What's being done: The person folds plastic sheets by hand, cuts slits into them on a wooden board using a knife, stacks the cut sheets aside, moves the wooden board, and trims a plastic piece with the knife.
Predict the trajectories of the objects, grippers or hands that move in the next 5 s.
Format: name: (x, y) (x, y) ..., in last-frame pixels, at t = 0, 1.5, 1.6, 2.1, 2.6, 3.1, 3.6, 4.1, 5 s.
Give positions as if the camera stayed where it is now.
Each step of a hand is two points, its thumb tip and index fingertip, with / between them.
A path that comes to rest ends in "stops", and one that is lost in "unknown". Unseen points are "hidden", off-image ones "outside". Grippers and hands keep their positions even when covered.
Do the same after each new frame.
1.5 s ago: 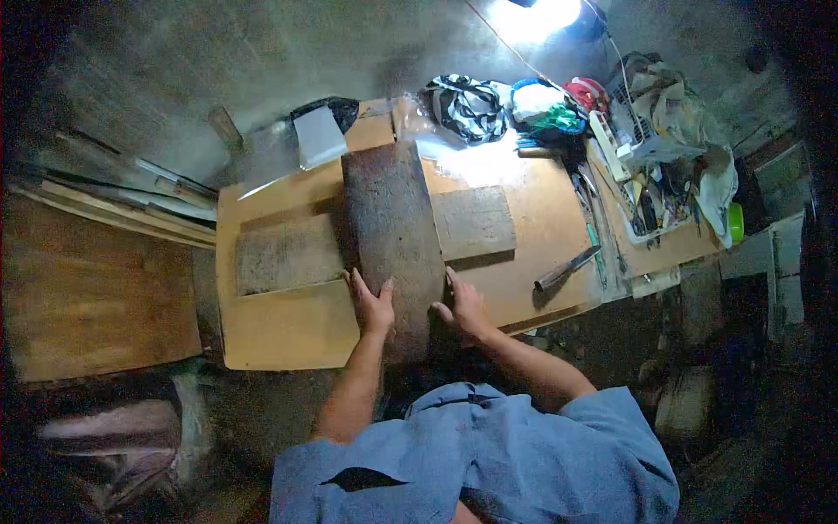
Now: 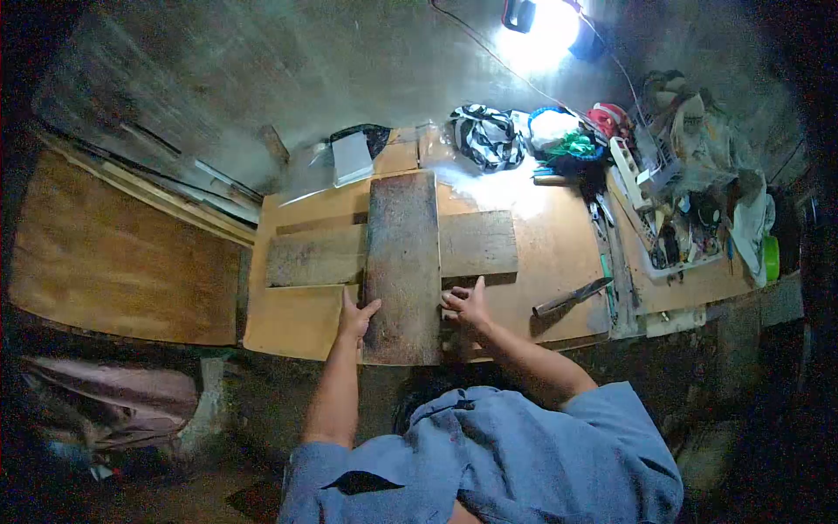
dark wooden board: (402, 266) (428, 266) (427, 267) (427, 267) (427, 267) (391, 265) (419, 268) (424, 269) (432, 266)
long pale wooden plank: (356, 253) (356, 253) (356, 253) (356, 253) (375, 244) (338, 241) (360, 240) stops
left hand: (378, 300)/(350, 286) (405, 309)/(382, 288) (400, 311)/(378, 293) (384, 320)/(364, 307) (366, 284)/(343, 274) (369, 291)/(351, 279) (392, 295)/(375, 277) (399, 303)/(379, 285) (417, 334)/(388, 309)
right hand: (445, 294)/(477, 277) (471, 310)/(480, 289) (475, 314)/(482, 294) (478, 310)/(487, 289) (489, 262)/(514, 247) (456, 268)/(478, 248) (445, 321)/(463, 292) (457, 333)/(473, 301) (468, 341)/(478, 306)

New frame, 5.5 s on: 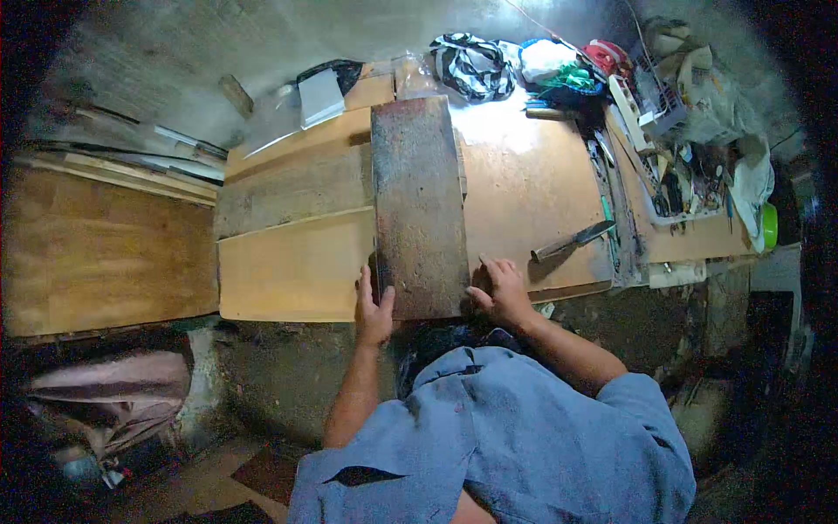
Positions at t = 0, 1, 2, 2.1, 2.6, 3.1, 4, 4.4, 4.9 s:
right hand: (472, 291)/(484, 257) (475, 285)/(485, 255) (510, 202)/(523, 183) (525, 176)/(542, 164) (525, 126)/(548, 122) (516, 125)/(534, 116) (497, 131)/(494, 121) (475, 129)/(472, 118) (486, 116)/(482, 112)

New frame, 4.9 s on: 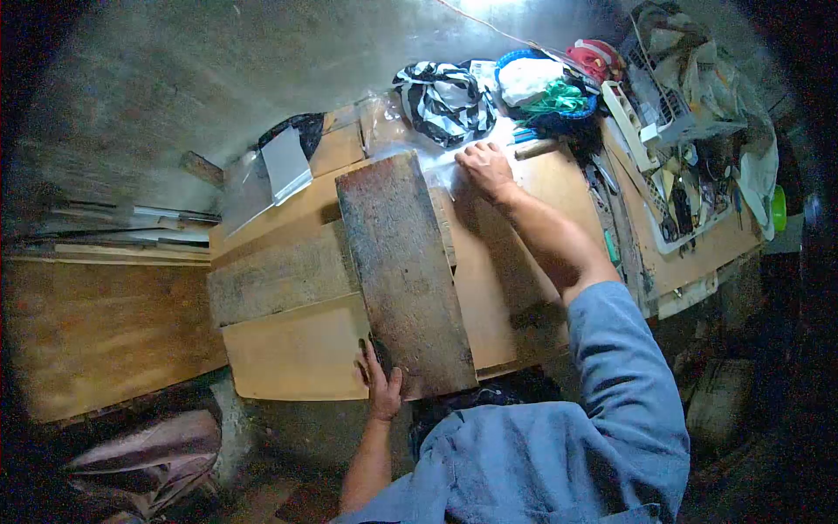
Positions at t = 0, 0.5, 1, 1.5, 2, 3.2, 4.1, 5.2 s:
small clear plastic piece: hidden (514, 209) (526, 221) (512, 221) (533, 226) (437, 415) (455, 419) (455, 401)
bunch of shiny clear plastic sheets: (462, 166) (501, 186) (509, 193) stops
left hand: (400, 368)/(368, 345) (400, 367)/(367, 343) (399, 367)/(369, 343) (399, 367)/(368, 344) (396, 369)/(368, 345) (410, 417)/(418, 418) (445, 421)/(446, 414) (438, 405)/(443, 404)
right hand: (467, 165)/(461, 159) (535, 216)/(526, 207) (540, 221)/(547, 201) (518, 222)/(521, 205) (538, 221)/(535, 220) (465, 412)/(463, 370) (470, 420)/(462, 399) (522, 338)/(540, 309)

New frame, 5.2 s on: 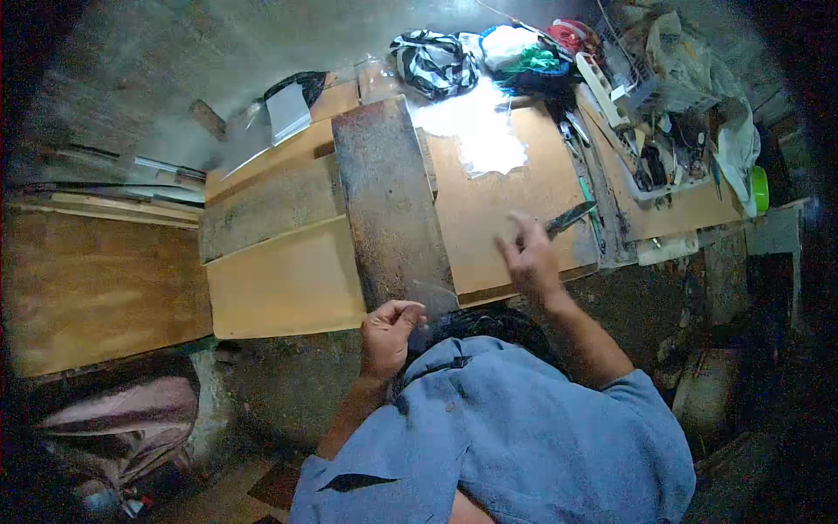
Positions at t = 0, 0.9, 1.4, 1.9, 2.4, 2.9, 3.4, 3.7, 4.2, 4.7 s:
large knife with dark handle: (560, 224) (497, 242) (475, 309) (464, 322) (468, 323) (483, 324) (497, 316) (552, 315) (560, 324) (518, 307)
small clear plastic piece: (433, 304) (383, 292) (377, 295) (368, 319) (377, 316) (391, 324) (410, 318) (460, 300) (514, 294) (502, 326)
left hand: (416, 307)/(420, 309) (368, 292)/(378, 295) (359, 297)/(367, 299) (354, 316)/(365, 323) (370, 327)/(373, 328) (379, 322)/(383, 328) (400, 322)/(405, 326) (443, 295)/(451, 308) (504, 304)/(503, 306) (503, 323)/(497, 328)
right hand: (499, 238)/(515, 215) (530, 288)/(527, 251) (543, 331)/(516, 306) (532, 334)/(507, 312) (536, 330)/(512, 313) (552, 339)/(528, 313) (559, 339)/(538, 311) (606, 355)/(591, 319) (604, 362)/(594, 328) (563, 336)/(552, 305)

